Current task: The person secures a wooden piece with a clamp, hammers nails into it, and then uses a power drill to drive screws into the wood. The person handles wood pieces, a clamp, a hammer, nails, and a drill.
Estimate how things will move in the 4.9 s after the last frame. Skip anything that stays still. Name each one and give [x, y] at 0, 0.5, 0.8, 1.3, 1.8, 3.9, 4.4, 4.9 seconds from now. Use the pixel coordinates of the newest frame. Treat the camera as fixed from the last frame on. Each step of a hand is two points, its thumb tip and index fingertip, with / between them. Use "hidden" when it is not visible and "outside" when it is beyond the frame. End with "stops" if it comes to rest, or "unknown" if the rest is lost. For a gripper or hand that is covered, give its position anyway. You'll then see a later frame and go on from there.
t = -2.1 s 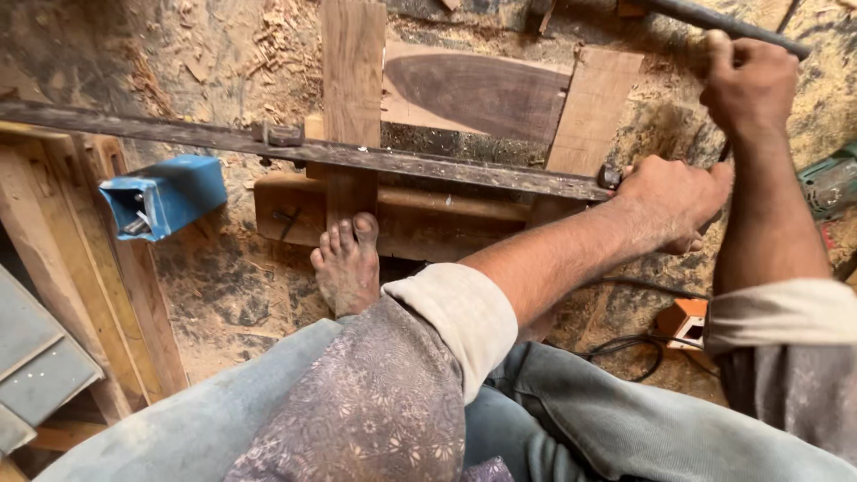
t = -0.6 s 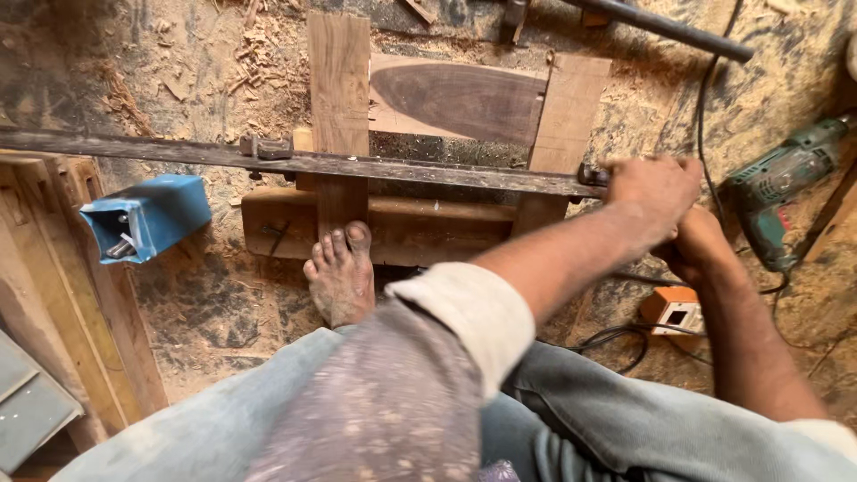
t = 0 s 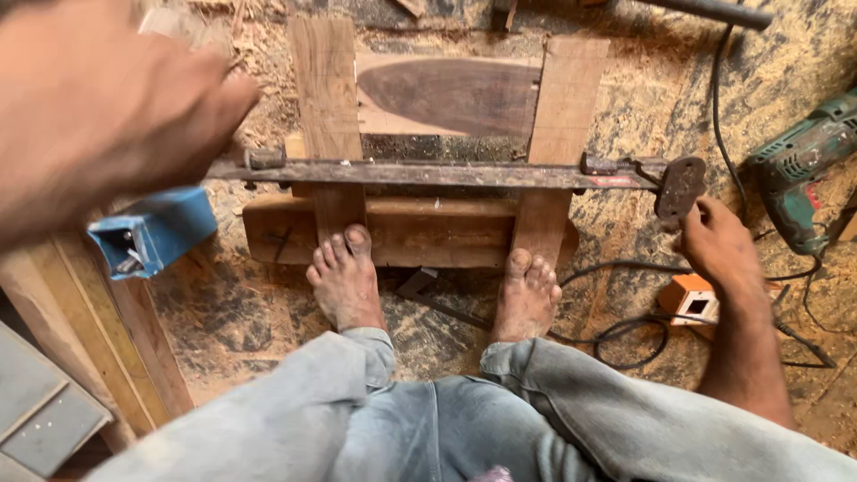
claw hammer with dark metal handle: [683, 5] [683, 5] [683, 5] [683, 5] [683, 5] outside outside [644, 68]
long metal bar clamp: [388, 173] [367, 185] stops
wooden frame with dark-grained crosspiece: [449, 95] [449, 95] [449, 95] [449, 95] [449, 95] hidden [428, 96] [424, 98]
left hand: [316, 145]/[320, 90] [315, 137]/[309, 89] [300, 139]/[301, 89] stops
right hand: [685, 201]/[689, 207] [599, 186]/[579, 133] [385, 98]/[346, 66] [365, 162]/[345, 152] [647, 74]/[643, 61] [623, 21]/outside [695, 42]/[724, 39] [678, 125]/[695, 122]

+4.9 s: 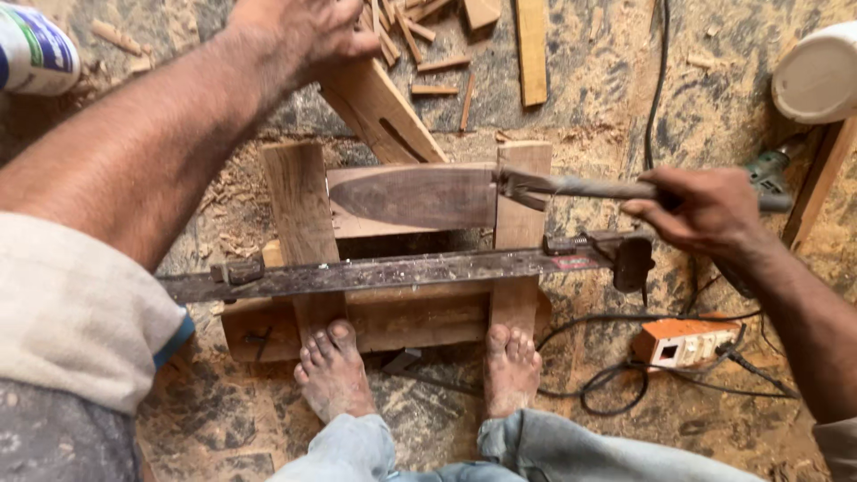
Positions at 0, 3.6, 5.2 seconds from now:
claw hammer with dark metal handle: [609, 189] [496, 189] [653, 38]
wooden frame with dark-grained crosspiece: [412, 198] [427, 213] [424, 201]
wooden plank with slots: [372, 107] [350, 117] [291, 88]
left hand: [218, 59]/[370, 41] [327, 115]/[356, 64] [279, 88]/[273, 4]
right hand: [639, 205]/[652, 199] [536, 202]/[549, 193] [638, 77]/[644, 97]

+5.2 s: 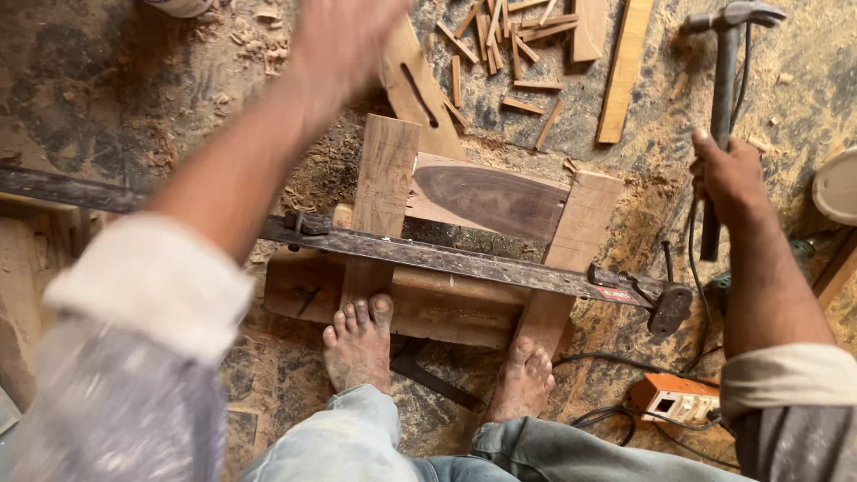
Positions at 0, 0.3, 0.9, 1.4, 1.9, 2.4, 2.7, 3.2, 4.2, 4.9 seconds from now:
claw hammer with dark metal handle: [723, 104] [709, 104] [712, 146] stops
left hand: [391, 62]/outside [426, 201]/[428, 139] [417, 231]/[417, 181] [419, 241]/[408, 187] [417, 236]/[405, 185] [423, 231]/[415, 160] [415, 222]/[421, 167] [403, 241]/[413, 194] [408, 221]/[420, 161] [403, 198]/[420, 153]
right hand: [697, 138]/[697, 157] [690, 143]/[707, 160] [728, 224]/[740, 194] [544, 152]/[574, 176] [525, 165]/[555, 173] [538, 168]/[557, 151] [605, 212]/[621, 180] [608, 202]/[586, 178] [642, 285]/[614, 239] [578, 280]/[568, 255]

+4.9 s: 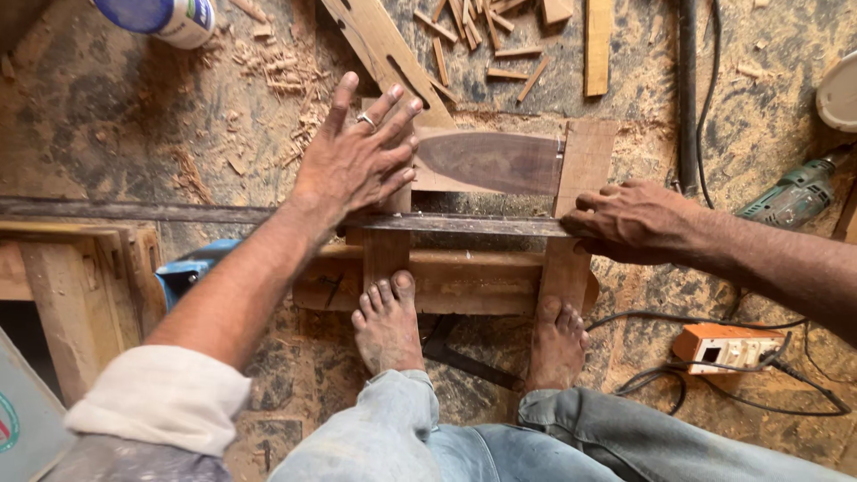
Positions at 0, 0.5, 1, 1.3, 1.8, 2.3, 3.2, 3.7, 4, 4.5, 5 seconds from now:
blue plastic container: [190, 269] [190, 269] [190, 269] [190, 269] [190, 269] [178, 298] [170, 248] [145, 266] [146, 264] [135, 264] [151, 257]
bunch of pencils and drill bits: [188, 301] [188, 301] [188, 301] [188, 301] [188, 301] [177, 312] [321, 229] [295, 241] [298, 239] [285, 238] [291, 223]
left hand: [405, 175]/[416, 132] [402, 213]/[408, 177] [396, 233]/[393, 214] [356, 190]/[351, 182] [209, 303]/[134, 305] [219, 284]/[152, 285] [269, 250]/[271, 234] [249, 251]/[235, 260] [253, 255]/[236, 263] [241, 253]/[214, 260] [268, 242]/[211, 245]
right hand: [586, 238]/[574, 218] [583, 241]/[576, 219] [584, 242]/[585, 238] [632, 215]/[617, 181] [612, 232]/[604, 213] [520, 262]/[494, 239] [348, 181]/[291, 168] [343, 218]/[275, 175] [334, 207]/[281, 178] [359, 165]/[319, 156] [327, 218]/[289, 181]

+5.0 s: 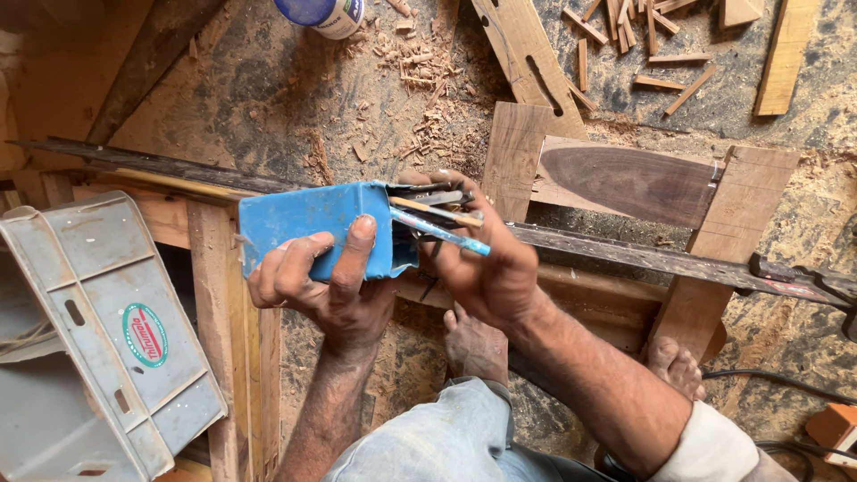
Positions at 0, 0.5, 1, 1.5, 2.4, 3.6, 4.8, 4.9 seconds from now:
blue plastic container: [321, 233] [344, 234] [347, 229] [376, 227] [436, 236] [446, 268] [419, 202] [446, 183]
bunch of pencils and drill bits: [435, 217] [457, 195] [453, 202] [471, 191] [492, 192] [527, 210] [565, 215] [616, 204]
left hand: [406, 231]/[369, 229] [403, 233]/[402, 222] [395, 233]/[402, 219] [431, 229]/[437, 218] [462, 287]/[424, 153] [465, 323]/[448, 219] [425, 241]/[472, 163] [452, 226]/[497, 139]
right hand: [474, 218]/[434, 175] [457, 201]/[457, 174] [472, 218]/[461, 161] [515, 147]/[480, 157] [539, 140]/[493, 156] [597, 121]/[556, 141] [557, 127]/[536, 150] [606, 113]/[583, 138]

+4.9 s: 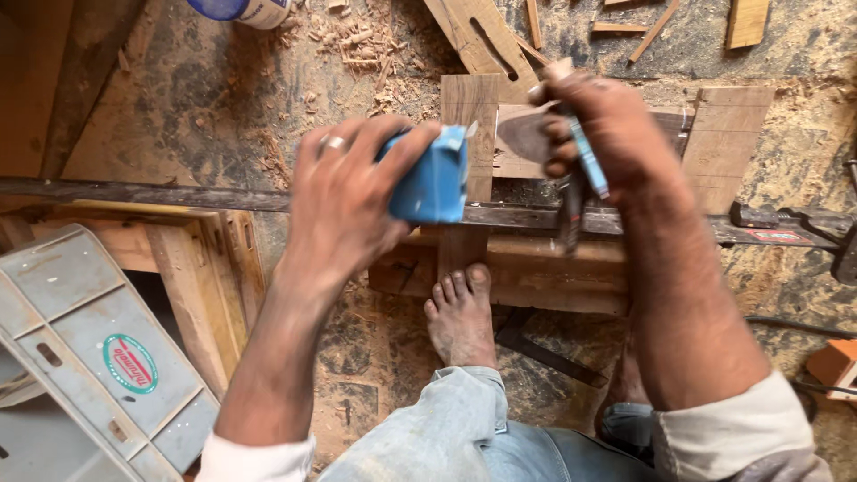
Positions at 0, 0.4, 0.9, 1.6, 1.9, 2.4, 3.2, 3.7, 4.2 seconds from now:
blue plastic container: [395, 174] [422, 137] [399, 143] [403, 157] [397, 155] [392, 149] stops
bunch of pencils and drill bits: [578, 171] [607, 165] [610, 167] [616, 161] [616, 162] [614, 161] [522, 108] [584, 160] [583, 156]
steel twist drill bit: hidden hidden [500, 120] [506, 129] [504, 136] [502, 135] [478, 127] stops
long dark drill bit: hidden [513, 140] [513, 140] [520, 149] [518, 153] [520, 147] [487, 145] stops
thin steel drill bit: hidden hidden hidden hidden hidden [484, 163] [463, 165] stops
left hand: [410, 218]/[435, 122] [447, 145]/[485, 106] [420, 158]/[463, 110] [423, 182]/[456, 115] [424, 185]/[454, 115] [412, 190]/[442, 107] [407, 191]/[424, 103] [405, 193]/[418, 103] [404, 193]/[414, 101]
right hand: [554, 74]/[535, 104] [597, 68]/[573, 99] [599, 74]/[577, 100] [606, 66]/[581, 95] [607, 65]/[583, 94] [602, 67]/[578, 94] [508, 133]/[527, 138] [484, 165]/[505, 167] [480, 169]/[506, 168]

